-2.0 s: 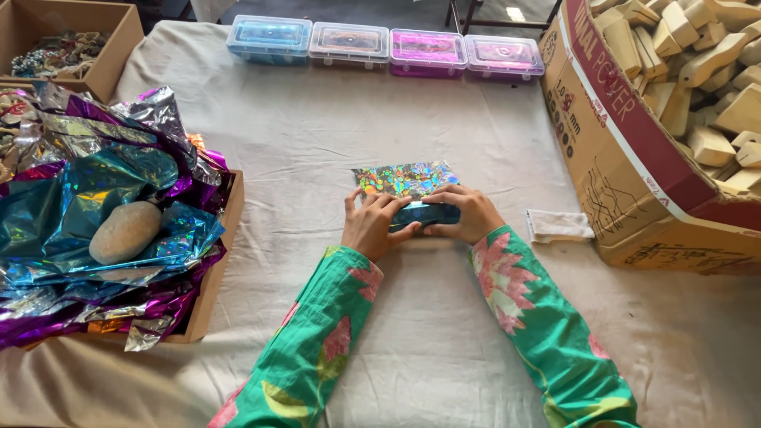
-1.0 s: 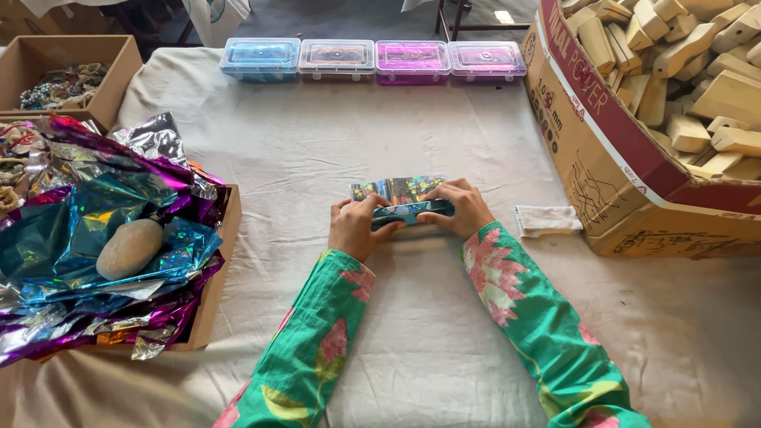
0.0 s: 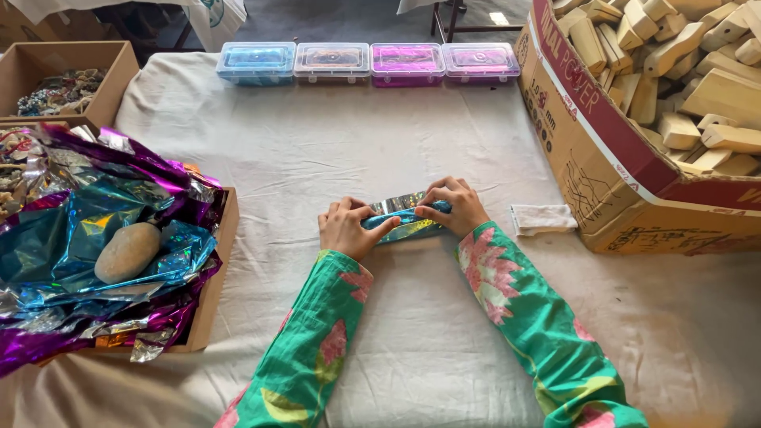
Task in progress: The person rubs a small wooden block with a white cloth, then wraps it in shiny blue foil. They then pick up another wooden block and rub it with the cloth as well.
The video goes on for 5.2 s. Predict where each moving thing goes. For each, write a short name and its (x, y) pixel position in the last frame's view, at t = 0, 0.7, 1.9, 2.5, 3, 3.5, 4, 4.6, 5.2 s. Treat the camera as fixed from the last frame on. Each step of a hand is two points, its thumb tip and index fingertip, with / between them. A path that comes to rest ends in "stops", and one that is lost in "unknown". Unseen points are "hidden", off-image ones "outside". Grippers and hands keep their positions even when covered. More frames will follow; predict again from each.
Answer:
shiny blue foil wrap: (404, 218) (408, 219) (410, 219) (410, 216) (413, 204) (394, 191) (311, 144) (299, 146) (295, 145)
left hand: (400, 222)/(377, 218) (401, 223)/(384, 203) (401, 220)/(393, 216) (397, 233)/(394, 209) (398, 223)/(393, 200) (383, 215)/(378, 192) (314, 159)/(293, 152) (291, 150)/(275, 161) (282, 148)/(269, 160)
right hand: (416, 212)/(423, 205) (416, 212)/(422, 179) (419, 229)/(424, 207) (425, 232)/(420, 202) (455, 181)/(459, 169) (445, 199)/(449, 179) (442, 200)/(445, 178) (440, 199)/(442, 185) (441, 199)/(443, 185)

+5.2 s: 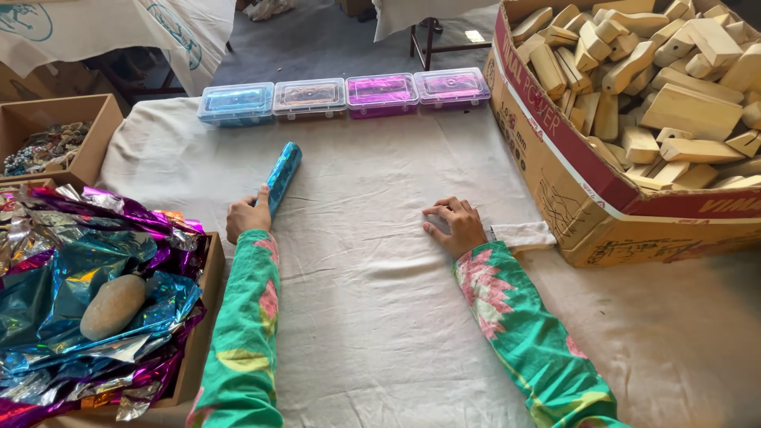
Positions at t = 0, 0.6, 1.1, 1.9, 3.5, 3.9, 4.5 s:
white cloth: (522, 235) (522, 235) (522, 235) (398, 234) (393, 241) (399, 250) (396, 253)
left hand: (265, 185)/(254, 197) (270, 182)/(256, 179) (414, 249)/(417, 242) (397, 235)/(390, 234) (393, 235)/(370, 227) (399, 244)/(381, 227) (395, 247)/(387, 226)
right hand: (425, 226)/(426, 212) (426, 225)/(426, 213) (483, 236)/(478, 202) (411, 226)/(405, 213) (653, 66)/(653, 48) (627, 159)/(637, 121) (632, 121)/(656, 100)

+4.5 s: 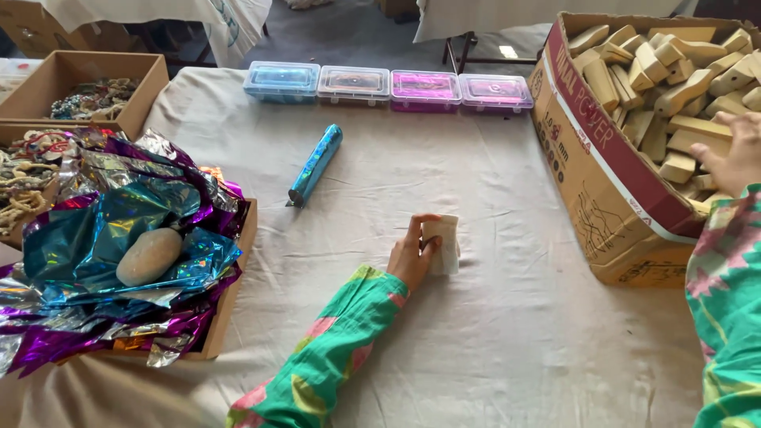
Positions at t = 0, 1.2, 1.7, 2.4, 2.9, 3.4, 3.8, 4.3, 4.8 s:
white cloth: (442, 244) (451, 248) (457, 255) (424, 241) (390, 219) (488, 216) (509, 220) (458, 242) (453, 243)
flat wooden block: hidden hidden hidden (643, 174) (446, 261) (450, 246) (452, 241) stops
grooved wooden block: hidden hidden hidden hidden (450, 244) (459, 224) stops
left hand: (438, 239)/(433, 216) (449, 242)/(454, 229) (451, 252)/(458, 238) (424, 251)/(418, 220) (395, 225)/(385, 202) (447, 235)/(434, 209) (439, 258)/(432, 221) (438, 260)/(427, 220) (433, 259)/(423, 229)
right hand: (689, 148)/(717, 131) (711, 139)/(727, 119) unknown

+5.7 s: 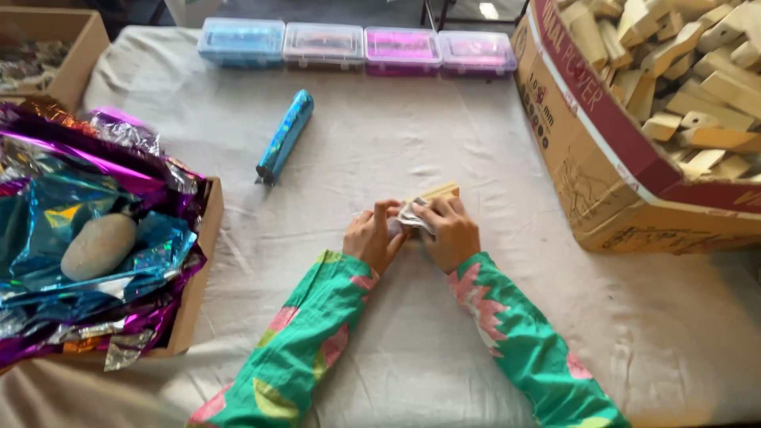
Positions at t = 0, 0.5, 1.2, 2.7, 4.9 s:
white cloth: (414, 215) (403, 224) (447, 212) (436, 219) (447, 209)
flat wooden block: (435, 203) (437, 208) (487, 205) (434, 217) (434, 216)
grooved wooden block: (433, 193) (433, 193) (426, 209) (423, 195) (423, 195)
left hand: (407, 234)/(395, 205) (407, 238)/(395, 208) (410, 239)/(400, 205) (422, 240)/(407, 217) (368, 417)/(385, 408)
right hand: (427, 225)/(419, 208) (422, 230)/(412, 213) (450, 222)/(442, 208) (433, 228)/(429, 213) (456, 222)/(443, 205)

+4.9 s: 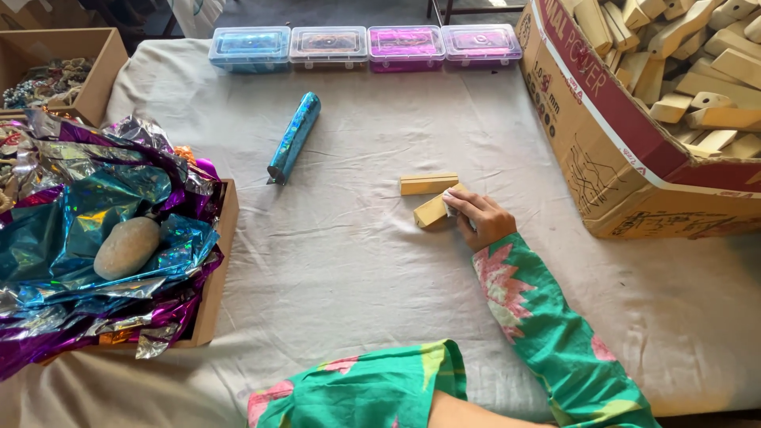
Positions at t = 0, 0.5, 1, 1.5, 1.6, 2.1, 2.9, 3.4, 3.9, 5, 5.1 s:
white cloth: (451, 200) (449, 201) (449, 201) (446, 204) (444, 205) (451, 202) (432, 208) (420, 213) (438, 204) (428, 214) (451, 197)
right hand: (461, 212)/(447, 196) (460, 212)/(445, 196) (459, 214)/(444, 199) (458, 214)/(444, 197) (454, 216)/(441, 199) (454, 216)/(444, 199) (445, 224)/(431, 205) (436, 226)/(422, 211) (448, 217)/(433, 201) (445, 224)/(425, 210) (459, 216)/(441, 200)

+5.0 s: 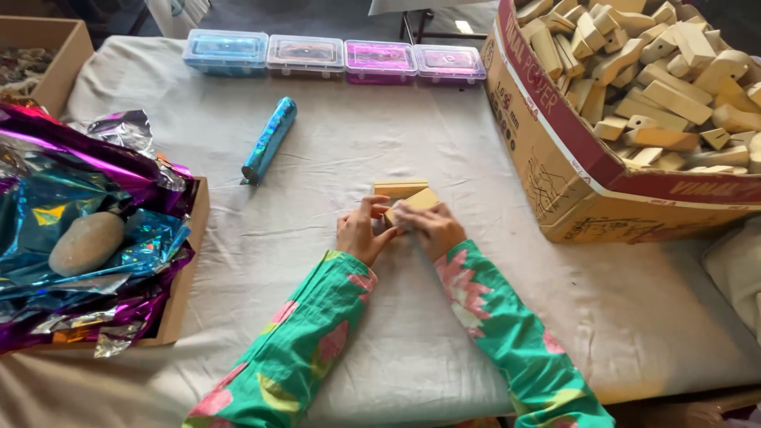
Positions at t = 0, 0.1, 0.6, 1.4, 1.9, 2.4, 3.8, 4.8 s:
white cloth: (402, 213) (424, 197) (414, 201) (422, 195) (410, 210) (395, 213) (425, 193) (410, 199)
right hand: (417, 223)/(399, 209) (431, 216)/(414, 201) (424, 217)/(409, 200) (431, 213)/(417, 196) (425, 220)/(409, 203) (411, 225)/(395, 209) (433, 211)/(418, 193) (425, 216)/(407, 202)

